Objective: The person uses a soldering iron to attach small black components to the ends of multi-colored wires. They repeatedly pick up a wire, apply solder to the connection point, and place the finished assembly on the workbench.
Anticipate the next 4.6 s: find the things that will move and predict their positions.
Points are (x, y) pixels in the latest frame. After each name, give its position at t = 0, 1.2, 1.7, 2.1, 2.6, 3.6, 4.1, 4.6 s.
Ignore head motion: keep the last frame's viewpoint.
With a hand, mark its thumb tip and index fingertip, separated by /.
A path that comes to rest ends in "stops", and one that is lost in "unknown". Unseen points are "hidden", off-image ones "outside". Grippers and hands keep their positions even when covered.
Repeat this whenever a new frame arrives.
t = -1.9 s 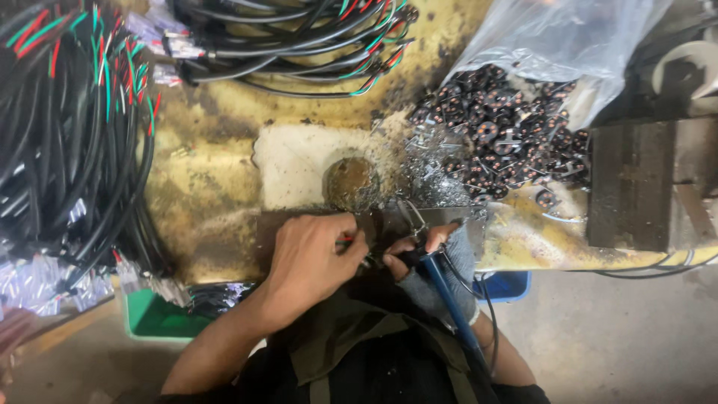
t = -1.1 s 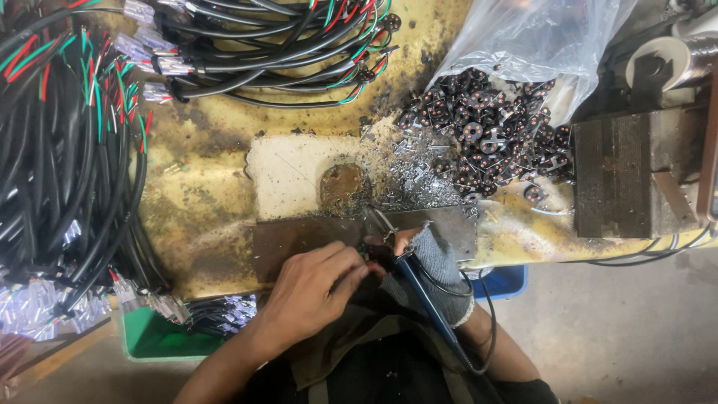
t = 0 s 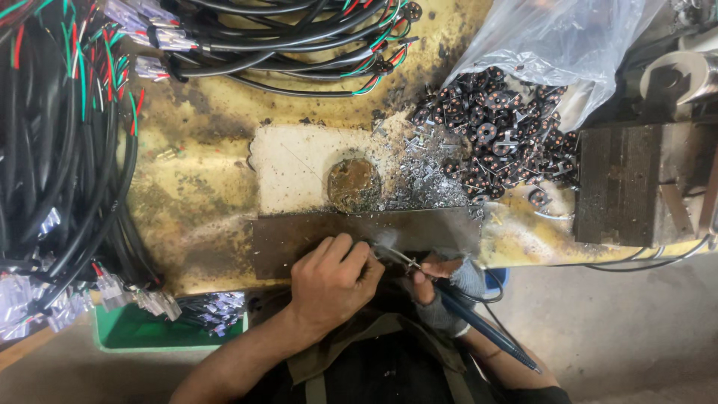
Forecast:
blue soldering iron: (458, 306) (460, 303) (453, 306) (462, 304) (450, 309) (474, 265) (422, 292) (429, 276)
right hand: (419, 266)/(423, 262) (415, 276)/(425, 271) (418, 276)/(422, 270) (415, 268)/(420, 264) (414, 270)/(423, 270) (478, 210)/(470, 210) (405, 268)/(403, 249) (386, 249)/(415, 235)

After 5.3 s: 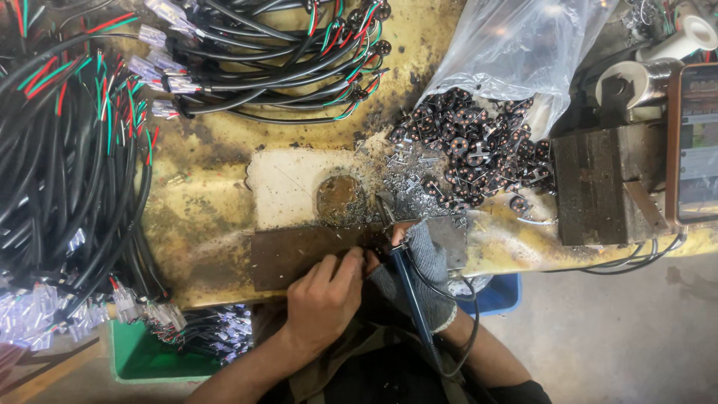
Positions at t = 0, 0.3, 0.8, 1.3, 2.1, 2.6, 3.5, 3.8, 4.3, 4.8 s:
blue soldering iron: (407, 282) (416, 283) (409, 285) (425, 289) (438, 276) (448, 275) (429, 287) (427, 288) (406, 294) (445, 309)
black cable with colored wire ends: (357, 267) (304, 242) hidden hidden hidden hidden hidden hidden hidden hidden
black cable with colored wire ends: hidden hidden hidden (205, 271) (339, 270) (358, 275) (338, 272) (337, 271) (325, 235) (335, 265)
left hand: (358, 265)/(358, 250) (309, 243)/(301, 235) (128, 224)/(118, 245) (220, 267)/(230, 261) (361, 256)/(359, 247) (370, 283)/(368, 268) (364, 259)/(354, 253) (360, 257)/(351, 254) (342, 231)/(330, 234) (357, 258)/(349, 253)
right hand: (369, 253)/(394, 234) (369, 251)/(398, 237) (365, 250)/(396, 234) (384, 276)/(398, 255) (385, 250)/(420, 237) (386, 270)/(413, 234) (379, 256)/(403, 251) (378, 258)/(403, 249) (385, 259)/(393, 252) (406, 273)/(417, 268)

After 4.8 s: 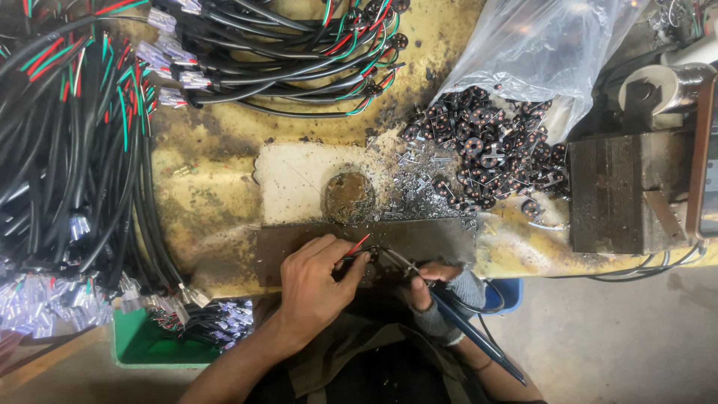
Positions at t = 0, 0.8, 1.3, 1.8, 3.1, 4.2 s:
blue soldering iron: (451, 312) (453, 313) (446, 319) (423, 323) (416, 299) (441, 277)
black cable with colored wire ends: (341, 264) (350, 263) (351, 263) (350, 263) (354, 264) (345, 279)
left hand: (364, 257)/(356, 252) (367, 257)/(357, 250) (368, 257)/(357, 251) (367, 255)/(357, 251) (369, 263)/(357, 250) (371, 261)/(370, 253)
right hand: (412, 274)/(424, 270) (408, 273)/(410, 271) (419, 277)/(427, 273) (407, 286)/(413, 286) (406, 276)/(405, 278) (383, 250)/(416, 232)

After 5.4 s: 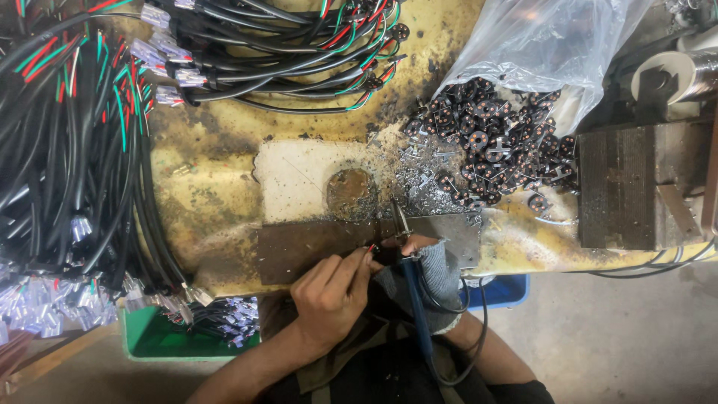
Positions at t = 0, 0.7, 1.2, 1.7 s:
blue soldering iron: (415, 287) (418, 290) (417, 294) (440, 321)
black cable with colored wire ends: (357, 269) (340, 280) (350, 263) (352, 268)
left hand: (367, 255)/(361, 250) (367, 274)/(364, 270) (362, 259)/(355, 256) (367, 259)/(354, 257)
right hand: (401, 260)/(405, 254) (374, 272)/(396, 261) (384, 267)/(407, 241) (412, 287)/(416, 294)

